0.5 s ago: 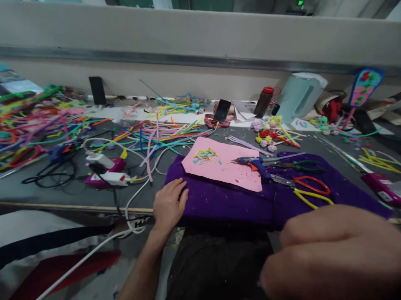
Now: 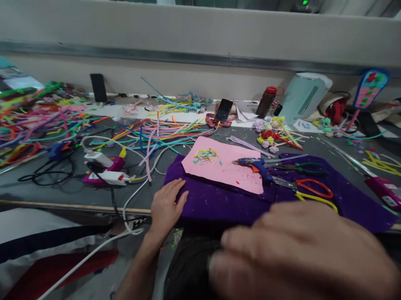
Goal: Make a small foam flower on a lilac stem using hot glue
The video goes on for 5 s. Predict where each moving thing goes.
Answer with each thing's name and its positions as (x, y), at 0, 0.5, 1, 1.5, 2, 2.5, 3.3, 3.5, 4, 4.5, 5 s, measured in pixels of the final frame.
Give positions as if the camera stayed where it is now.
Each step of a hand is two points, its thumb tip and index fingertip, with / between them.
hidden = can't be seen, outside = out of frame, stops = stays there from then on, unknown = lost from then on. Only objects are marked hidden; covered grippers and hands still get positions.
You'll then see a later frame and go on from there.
pile of multicolored pipe cleaners: (166, 135) (166, 135) (166, 135) (166, 135) (166, 135) (166, 135) (166, 135) (166, 135) (166, 135) (166, 135) (156, 136)
left hand: (186, 194)/(186, 184) (204, 148)/(203, 136) (201, 148)/(199, 136) (201, 149)/(202, 140) (198, 147)/(201, 141) (203, 151)/(206, 148) (205, 151)/(206, 153) (208, 154)/(209, 155) (217, 148)/(218, 149) (230, 169)/(224, 169) (227, 168)/(223, 169)
right hand: (276, 292)/(246, 276) (235, 141)/(233, 143) (230, 135)/(229, 136) (223, 132)/(222, 133) (217, 135)/(216, 135) (217, 138)/(215, 140) (259, 142)/(255, 142) (251, 164)/(247, 165) (226, 140)/(224, 142) (175, 127)/(175, 128) (169, 131)/(173, 131)

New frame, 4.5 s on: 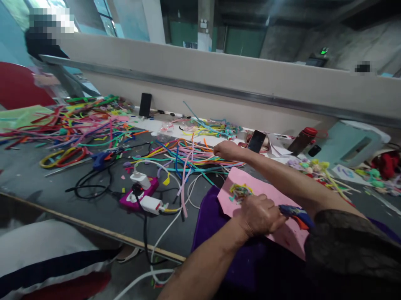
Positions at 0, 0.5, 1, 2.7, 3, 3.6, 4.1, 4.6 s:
bunch of pink pipe cleaners: (184, 181) (184, 181) (184, 181) (184, 181) (184, 181) (185, 165) hidden hidden
pile of multicolored pipe cleaners: (192, 157) (192, 158) (194, 156) (187, 158) (188, 156) (187, 155) (181, 155) (181, 155)
left hand: (287, 222)/(274, 217) (273, 214)/(267, 214) (280, 213)/(271, 214) (262, 212)/(261, 214) (273, 213)/(266, 213) (277, 212)/(268, 211) (273, 216)/(265, 216) (265, 211)/(263, 210)
right hand: (218, 155)/(216, 155) (206, 155)/(208, 155) (214, 142)/(214, 142) (194, 164)/(192, 160) (204, 148)/(204, 146) (210, 141)/(210, 141) (194, 152)/(190, 150) (192, 149)/(190, 148)

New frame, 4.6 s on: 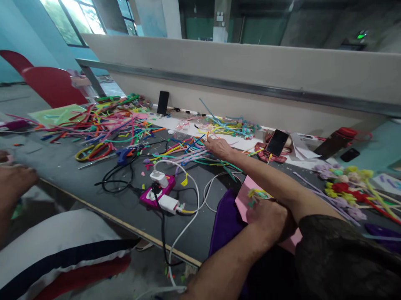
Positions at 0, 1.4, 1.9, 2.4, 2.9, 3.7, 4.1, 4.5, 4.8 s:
bunch of pink pipe cleaners: hidden (266, 166) (267, 166) (273, 169) (276, 169) stops
pile of multicolored pipe cleaners: (197, 152) (202, 151) (195, 152) (200, 155) (200, 153) (201, 153) (200, 152) (202, 151) (211, 152)
left hand: (290, 220)/(287, 219) (271, 178)/(276, 184) (275, 180)/(281, 187) (278, 183)/(287, 201) (281, 184)/(289, 187) (282, 185)/(292, 189) (283, 186)/(293, 194) (282, 186)/(293, 194) (282, 185)/(293, 190)
right hand: (208, 147)/(206, 146) (229, 165)/(230, 158) (221, 164)/(218, 164) (230, 170)/(228, 170) (232, 156)/(234, 157) (230, 165)/(228, 165) (232, 153)/(232, 152) (230, 148)/(231, 146) (237, 133)/(236, 133)

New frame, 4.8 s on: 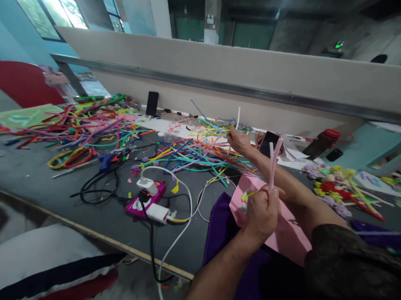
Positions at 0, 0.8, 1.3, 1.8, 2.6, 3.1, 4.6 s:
bunch of pink pipe cleaners: (272, 175) (241, 172) (236, 175) (282, 190) (287, 192) (287, 192) (284, 190)
white pipe cleaner: (238, 119) (234, 107) (217, 128) hidden hidden hidden hidden
left hand: (276, 189)/(287, 193) (251, 174)/(256, 174) (245, 171)/(251, 170) (292, 200)/(302, 209) (293, 204)/(303, 211) (291, 203)/(303, 211) (290, 202)/(293, 209)
right hand: (231, 136)/(229, 135) (244, 113)/(242, 116) (229, 140)/(227, 137) (250, 161)/(250, 162) (246, 156)/(246, 157) (243, 155)/(240, 154) (253, 149)/(251, 154)

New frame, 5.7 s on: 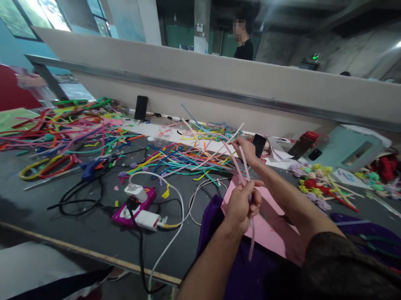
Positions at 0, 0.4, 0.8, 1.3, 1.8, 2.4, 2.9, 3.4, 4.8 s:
bunch of pink pipe cleaners: (245, 182) (242, 181) (240, 180) (237, 181) (233, 185) (235, 187) (241, 185) (248, 191) (240, 177)
single pink pipe cleaner: (224, 146) (232, 121) (225, 152) (226, 157) (227, 163) (232, 185) (239, 184) (245, 191) (234, 173)
left hand: (255, 181)/(262, 185) (250, 179)/(255, 182) (248, 178)/(253, 180) (243, 178)/(249, 178) (235, 174)/(238, 172) (233, 174)/(236, 170) (235, 172)/(241, 169) (242, 177)/(247, 175) (248, 179)/(255, 183)
right hand: (235, 144)/(234, 146) (237, 142)/(234, 144) (245, 143)/(245, 142) unknown

